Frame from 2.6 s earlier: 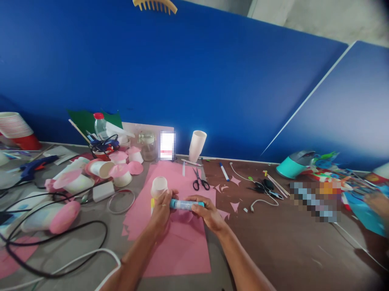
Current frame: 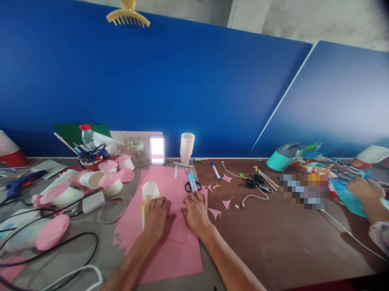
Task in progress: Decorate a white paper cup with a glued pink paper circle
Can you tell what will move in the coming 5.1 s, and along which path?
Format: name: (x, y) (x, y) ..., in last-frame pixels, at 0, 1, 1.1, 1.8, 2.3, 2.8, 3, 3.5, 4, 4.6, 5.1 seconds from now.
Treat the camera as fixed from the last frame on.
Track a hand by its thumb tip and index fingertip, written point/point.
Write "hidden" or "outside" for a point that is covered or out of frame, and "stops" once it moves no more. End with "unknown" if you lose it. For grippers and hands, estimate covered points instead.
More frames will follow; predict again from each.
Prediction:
glue stick with blue base: (193, 185) (193, 185) (193, 185) (193, 185) (193, 185) (193, 185) (193, 185) (193, 185) (193, 187) (191, 201) (184, 209)
blue glue stick cap: (191, 178) (191, 178) (191, 178) (191, 178) (191, 178) (191, 178) (191, 178) (191, 178) (191, 179) (180, 206) (177, 217)
pink paper circle: (177, 210) (177, 208) (176, 207) (173, 202) (169, 206) (172, 203) (171, 204) (168, 208) (167, 208) stops
left hand: (171, 212)/(171, 207) (170, 203)/(168, 210) (170, 202)/(164, 210) (172, 201)/(169, 206) (170, 205)/(170, 209) (173, 203)/(168, 210) stops
right hand: (183, 207)/(182, 205) (185, 197)/(184, 201) (185, 197)/(184, 201) (181, 203)/(182, 208) (176, 206)/(178, 209) (178, 203)/(180, 208) (178, 205)/(179, 207) (178, 204)/(180, 211) (196, 192)/(195, 185) (204, 187)/(197, 197) (193, 193)/(189, 206)

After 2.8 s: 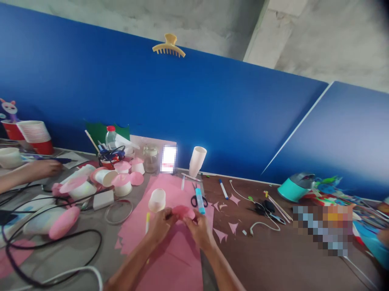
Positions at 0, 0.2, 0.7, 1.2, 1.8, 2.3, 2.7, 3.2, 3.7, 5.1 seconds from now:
glue stick with blue base: (200, 203) (200, 203) (200, 203) (201, 201) (201, 215) (194, 221) (196, 217) (201, 218) (216, 204) (187, 213)
blue glue stick cap: (198, 192) (198, 192) (198, 192) (198, 193) (187, 219) (183, 230) (184, 222) (189, 231) (174, 210) (172, 224)
pink paper circle: (183, 213) (183, 214) (180, 217) (178, 219) (177, 222) stops
left hand: (179, 214)/(173, 221) (179, 214)/(174, 221) (180, 213)/(181, 215) unknown
right hand: (185, 215)/(185, 221) (184, 217)/(185, 220) (185, 216)/(185, 224) (202, 208)/(201, 199) (214, 203)/(205, 213) (202, 207)/(197, 220) (209, 202)/(204, 215) (191, 214)/(194, 226) (217, 198)/(208, 203) (198, 208)/(194, 210)

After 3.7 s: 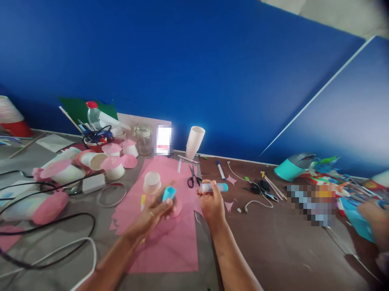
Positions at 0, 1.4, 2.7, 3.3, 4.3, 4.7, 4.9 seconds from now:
glue stick with blue base: (214, 188) (184, 197) (183, 200) (181, 197) (180, 196) (203, 192) (191, 201)
blue glue stick cap: (169, 194) (167, 207) (167, 208) (165, 206) (162, 204) (154, 197) (158, 198)
left hand: (173, 196)/(180, 191) (176, 201)/(178, 198) (177, 204)/(178, 201) (176, 202)/(176, 199) (177, 198)/(174, 199) (167, 190)/(168, 183) (167, 193)/(171, 189)
right hand: (215, 181)/(205, 185) (194, 192)/(191, 193) unknown

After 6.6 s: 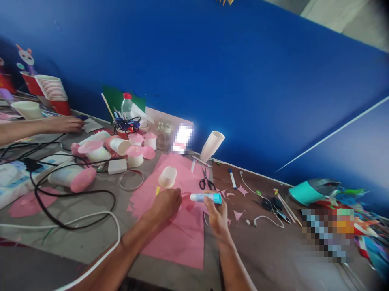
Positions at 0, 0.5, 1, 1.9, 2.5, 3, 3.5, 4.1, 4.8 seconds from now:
glue stick with blue base: (206, 198) (195, 202) (195, 208) (198, 202) (197, 202) (197, 202) (199, 200) (209, 196) (198, 204)
right hand: (205, 196)/(202, 195) (188, 203)/(187, 204) (191, 209)/(189, 210) (194, 202)/(193, 202) (191, 203)/(190, 204) (191, 202)/(191, 206) (192, 201)/(194, 206) (207, 194)/(203, 195) (193, 206)/(194, 211)

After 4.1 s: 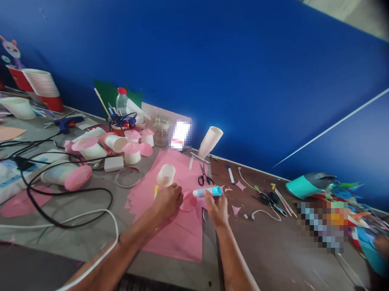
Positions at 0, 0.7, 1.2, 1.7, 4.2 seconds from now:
glue stick with blue base: (207, 192) (197, 200) (202, 203) (206, 186) (193, 198)
pink paper circle: (188, 201) (186, 201) (186, 200) (190, 203) (181, 189)
left hand: (181, 193)/(179, 200) (181, 194)/(180, 201) (180, 191)/(179, 198) (185, 192)/(182, 199) (180, 178)/(183, 181)
right hand: (205, 190)/(201, 191) (191, 202)/(193, 207) (199, 201)/(198, 202) (198, 189)/(201, 177) (191, 196)/(185, 192)

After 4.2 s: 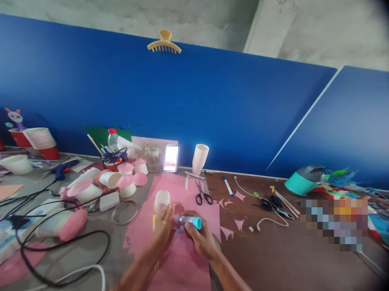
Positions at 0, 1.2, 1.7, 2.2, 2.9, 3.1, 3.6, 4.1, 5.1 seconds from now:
glue stick with blue base: (190, 221) (190, 221) (192, 213) (191, 220) (188, 230) (189, 231) (197, 216) (191, 219) (187, 221)
left hand: (175, 203)/(180, 205) (174, 201)/(182, 205) (176, 207)/(178, 195) unknown
right hand: (187, 220)/(182, 217) (183, 222)/(181, 217) (197, 208)/(188, 208) (187, 220)/(182, 216) (186, 241)/(178, 225) (186, 242)/(179, 227) (200, 220)/(192, 212) (187, 225)/(186, 215) (185, 224)/(181, 218)

